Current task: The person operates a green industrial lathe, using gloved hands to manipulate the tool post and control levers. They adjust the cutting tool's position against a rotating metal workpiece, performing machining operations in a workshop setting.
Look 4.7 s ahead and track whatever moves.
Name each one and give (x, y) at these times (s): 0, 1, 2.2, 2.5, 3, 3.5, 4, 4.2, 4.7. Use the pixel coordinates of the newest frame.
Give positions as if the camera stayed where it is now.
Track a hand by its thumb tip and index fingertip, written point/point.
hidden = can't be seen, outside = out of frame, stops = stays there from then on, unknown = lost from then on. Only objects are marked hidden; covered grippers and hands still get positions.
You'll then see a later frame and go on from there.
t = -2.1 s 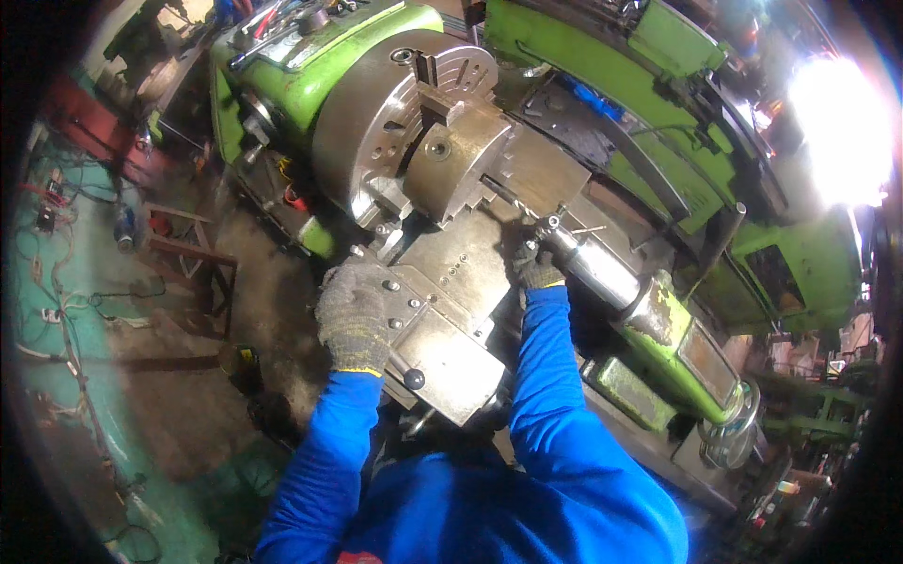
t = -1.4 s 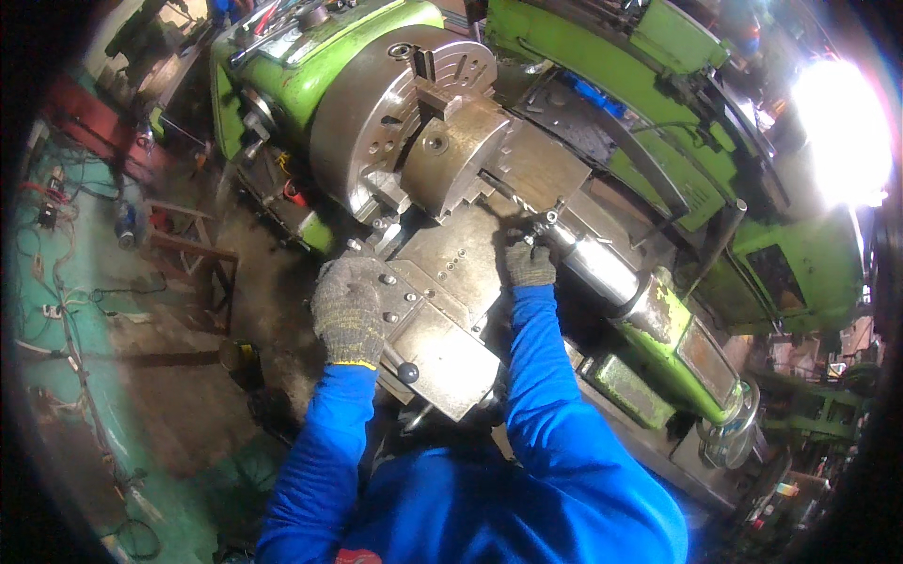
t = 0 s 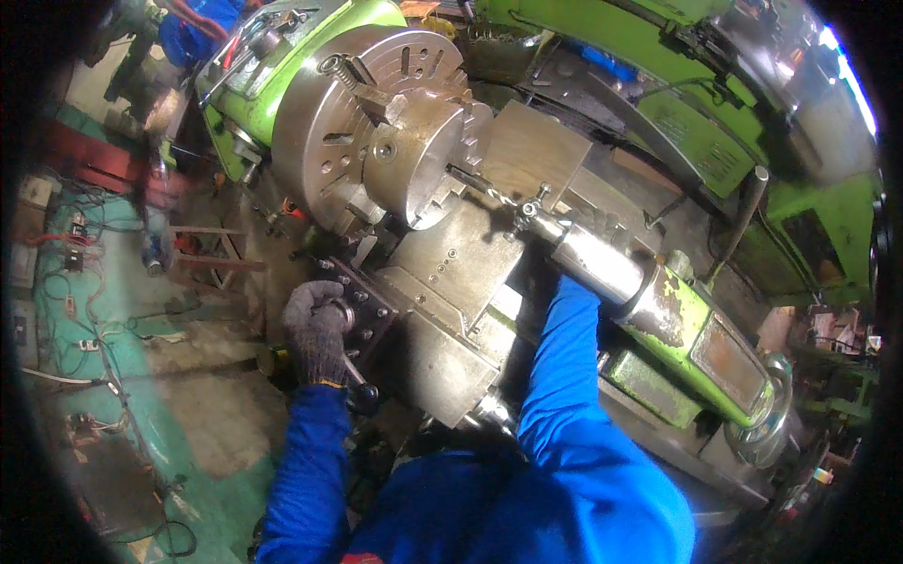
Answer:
L-shaped steel hex key: hidden hidden (546, 225) (564, 220) (556, 216) (561, 216) (546, 251) (539, 267) (502, 403)
left hand: (333, 309)/(334, 290) (331, 305)/(331, 289) (511, 224)/(510, 219) (518, 210)/(515, 205) (515, 226)/(520, 223) (497, 208)/(507, 196) (495, 254)/(505, 243) (521, 304)/(502, 278) (497, 374)/(508, 359)
right hand: (601, 203)/(592, 200) (603, 202)/(590, 210) (575, 209)/(566, 225) (581, 207)/(572, 222) (589, 186)/(579, 199) (585, 192)/(575, 203) (589, 204)/(579, 214) (598, 229)/(586, 238) (599, 391)/(574, 407)

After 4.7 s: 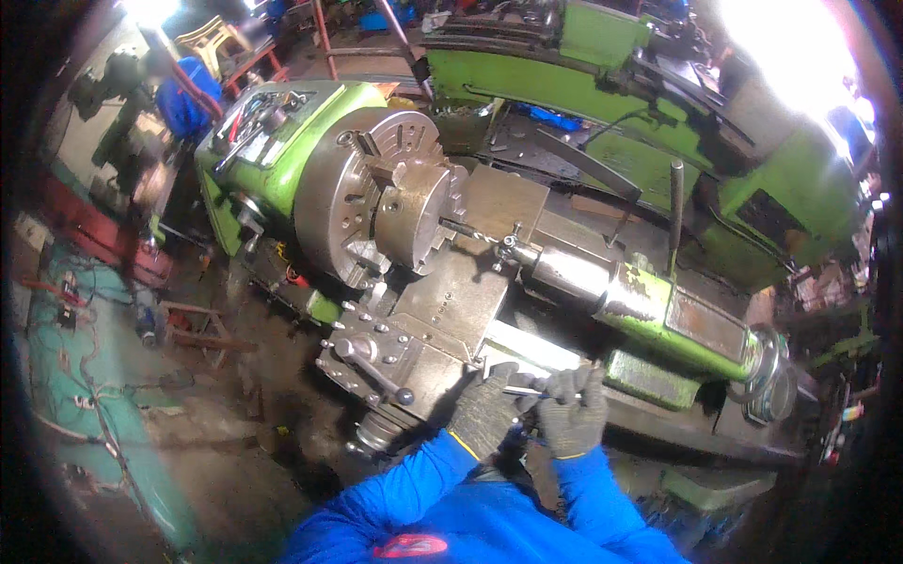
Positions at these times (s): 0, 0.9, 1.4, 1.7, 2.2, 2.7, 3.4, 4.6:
L-shaped steel hex key: (522, 391) (418, 368) (420, 370) (414, 382) (416, 371) (410, 369) (407, 379) (414, 374)
metal tailstock handwheel: (763, 367) (769, 361) (775, 365) (773, 366) (770, 365) (777, 365) (782, 365) (774, 361)
left hand: (510, 380)/(517, 369) (402, 366)/(394, 360) (393, 374)/(388, 370) (379, 383)/(377, 381) (386, 372)/(380, 371) (380, 353)/(375, 357) (374, 367)/(366, 367) (385, 373)/(380, 375)
right hand: (600, 369)/(582, 390) (774, 340)/(782, 358) (777, 349)/(789, 352) (776, 351)/(786, 346) (789, 357)/(779, 342) (770, 366)/(784, 355) (771, 370)/(786, 359) (765, 358)/(785, 345)

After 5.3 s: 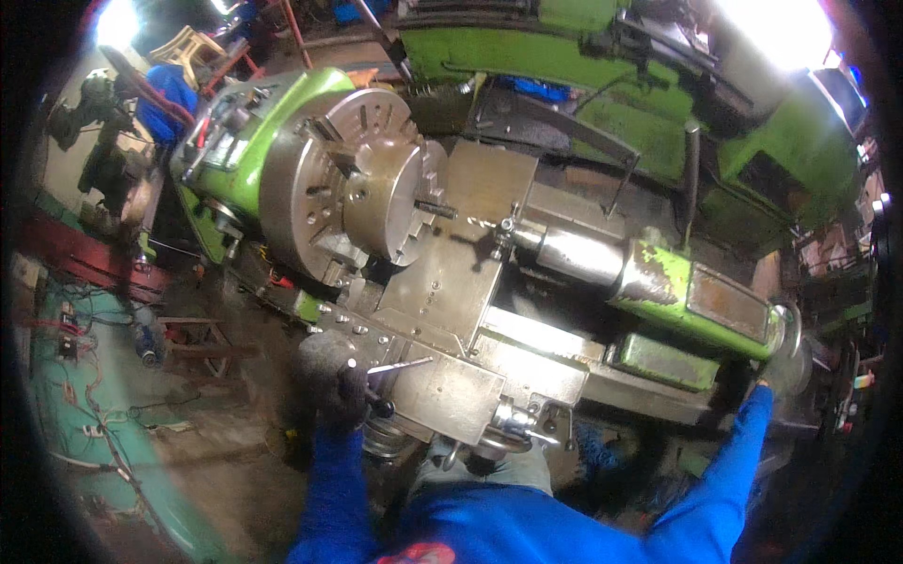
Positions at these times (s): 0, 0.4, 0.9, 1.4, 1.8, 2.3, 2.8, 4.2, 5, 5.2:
L-shaped steel hex key: (394, 367) (480, 401) (545, 284) hidden hidden hidden hidden (582, 230) (548, 216) (549, 210)
left hand: (361, 366)/(356, 360) (458, 390)/(446, 381) (396, 371)/(370, 353) (393, 355)/(384, 358) (388, 353)/(379, 361) (386, 357)/(375, 363) (379, 347)/(371, 349) (412, 402)/(399, 377) (385, 397)/(364, 376) (381, 394)/(365, 369)
right hand: (782, 333)/(793, 325) (660, 372)/(685, 351) (539, 301)/(544, 295) (552, 218)/(559, 207) (538, 224)/(552, 209) (524, 230)/(554, 216) (515, 224)/(539, 220) (577, 252)/(581, 215) (548, 244)/(563, 228) (552, 217)/(572, 206)

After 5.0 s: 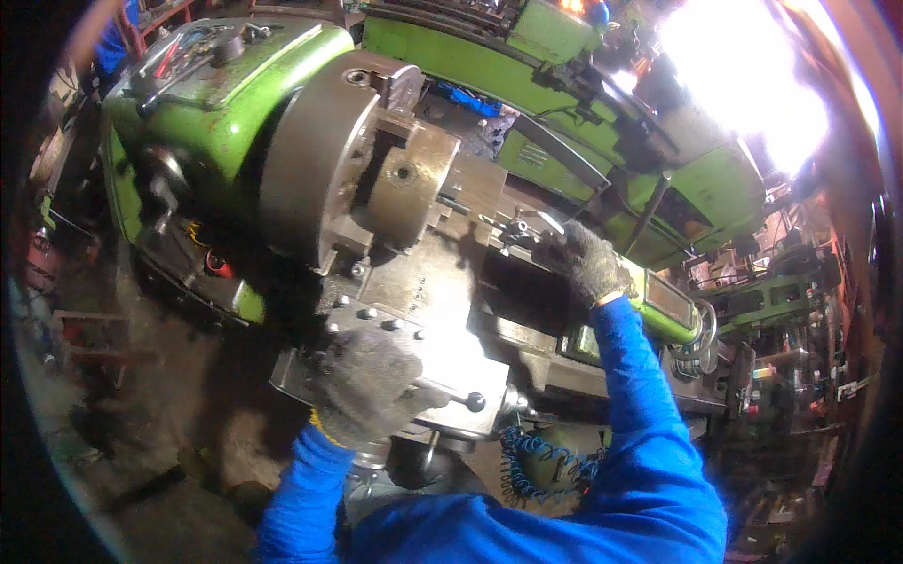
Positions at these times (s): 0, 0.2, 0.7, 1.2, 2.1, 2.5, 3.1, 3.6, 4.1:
L-shaped steel hex key: (550, 223) (545, 217) (536, 208) (537, 208) (540, 218) (542, 216) stops
left hand: (445, 393)/(414, 374) (438, 390)/(414, 365) (426, 386)/(405, 373) (441, 392)/(410, 372) (442, 392)/(416, 372) (444, 399)/(415, 374) (437, 389)/(414, 372) (438, 388)/(408, 376) (563, 256)/(563, 225)
right hand: (552, 246)/(558, 234) (551, 224)/(561, 217) (547, 217)/(550, 196) (548, 221)/(555, 205) (541, 248)/(562, 230) (556, 225)/(560, 214) (552, 226)/(559, 215) (528, 222)/(527, 210) (564, 216)/(562, 211)

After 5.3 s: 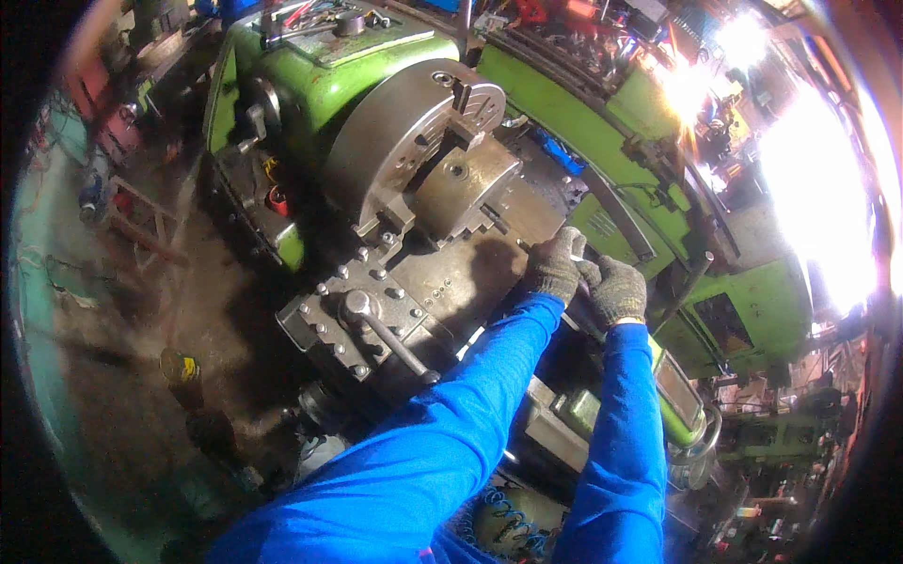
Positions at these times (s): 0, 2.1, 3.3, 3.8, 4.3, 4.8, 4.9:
L-shaped steel hex key: (577, 259) (588, 210) (546, 249) (537, 271) (545, 271) (566, 251) (584, 295)
left hand: (578, 244)/(574, 238) (559, 230)/(579, 207) (534, 258)/(543, 246) (529, 264)/(539, 252) (543, 268)/(532, 251) (559, 272)/(539, 254) (559, 315)/(569, 302)
right hand: (580, 264)/(599, 270) (664, 368)/(672, 369) (681, 358)/(681, 365) stops

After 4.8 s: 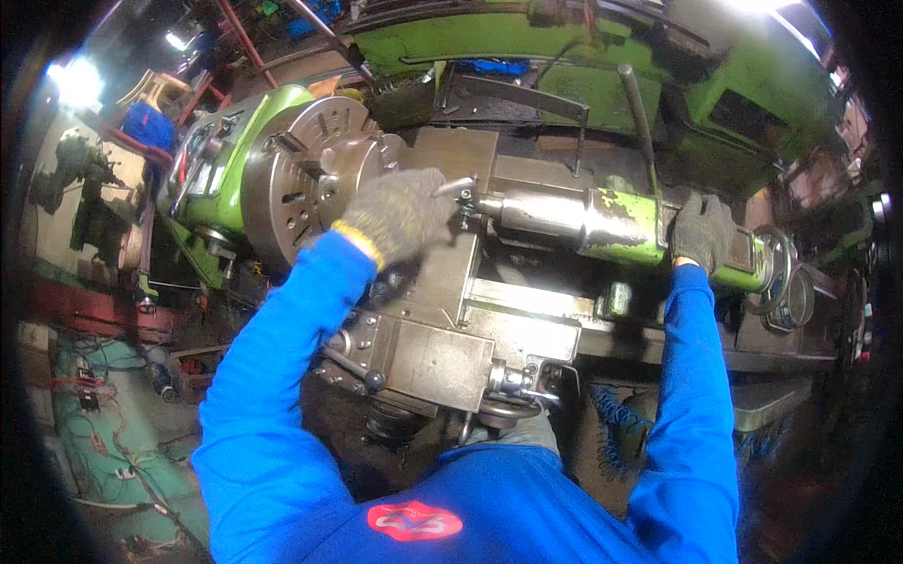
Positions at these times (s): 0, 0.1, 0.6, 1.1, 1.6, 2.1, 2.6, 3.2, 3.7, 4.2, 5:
L-shaped steel hex key: (454, 186) (455, 233) (565, 326) (503, 282) (502, 249) (520, 254) hidden hidden (530, 259) (505, 266) (475, 256)
left hand: (457, 211)/(435, 207) (438, 270)/(445, 249) (564, 351)/(560, 324) (514, 284)/(517, 278) (483, 226)/(487, 228) (482, 227)/(489, 229) (482, 222)/(488, 227) (478, 217)/(490, 222) (470, 221)/(479, 226) (465, 230)/(470, 232) (455, 227)/(469, 223)
right hand: (693, 195)/(702, 198) (693, 196)/(702, 199) (697, 191)/(707, 193) (546, 313)/(542, 310) (507, 264)/(518, 250) (527, 266)/(534, 260) (492, 266)/(502, 248) (499, 265)/(507, 251) (547, 279)/(541, 228) (514, 278)/(507, 209) (487, 275)/(467, 212)

